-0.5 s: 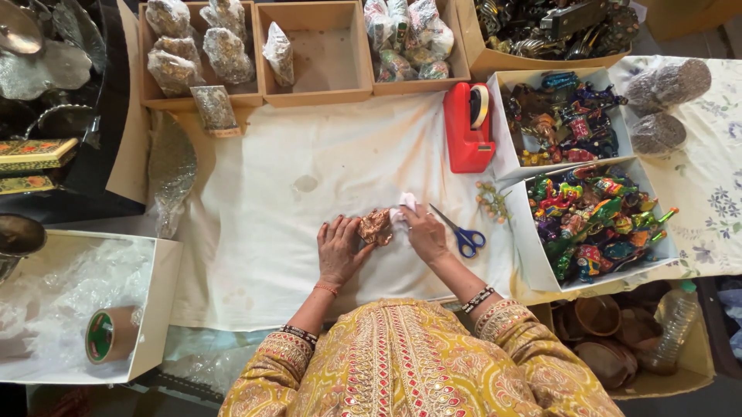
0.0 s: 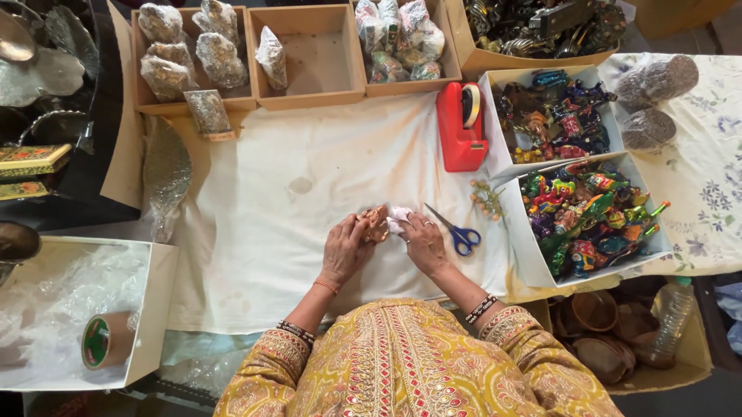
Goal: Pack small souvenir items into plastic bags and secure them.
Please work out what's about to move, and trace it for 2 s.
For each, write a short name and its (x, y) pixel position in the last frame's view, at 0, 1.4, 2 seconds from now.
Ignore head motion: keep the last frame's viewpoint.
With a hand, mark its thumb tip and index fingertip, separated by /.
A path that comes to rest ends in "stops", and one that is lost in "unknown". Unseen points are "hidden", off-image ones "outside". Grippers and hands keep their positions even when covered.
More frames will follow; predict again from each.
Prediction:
small copper-coloured figurine: (373, 224) (354, 231) hidden
small white cloth: (399, 219) (366, 225) (352, 210)
left hand: (372, 243)/(365, 218) (369, 248)/(344, 212) (368, 251)/(345, 217)
right hand: (401, 234)/(399, 219) (372, 239)/(367, 224) (349, 227)/(345, 210)

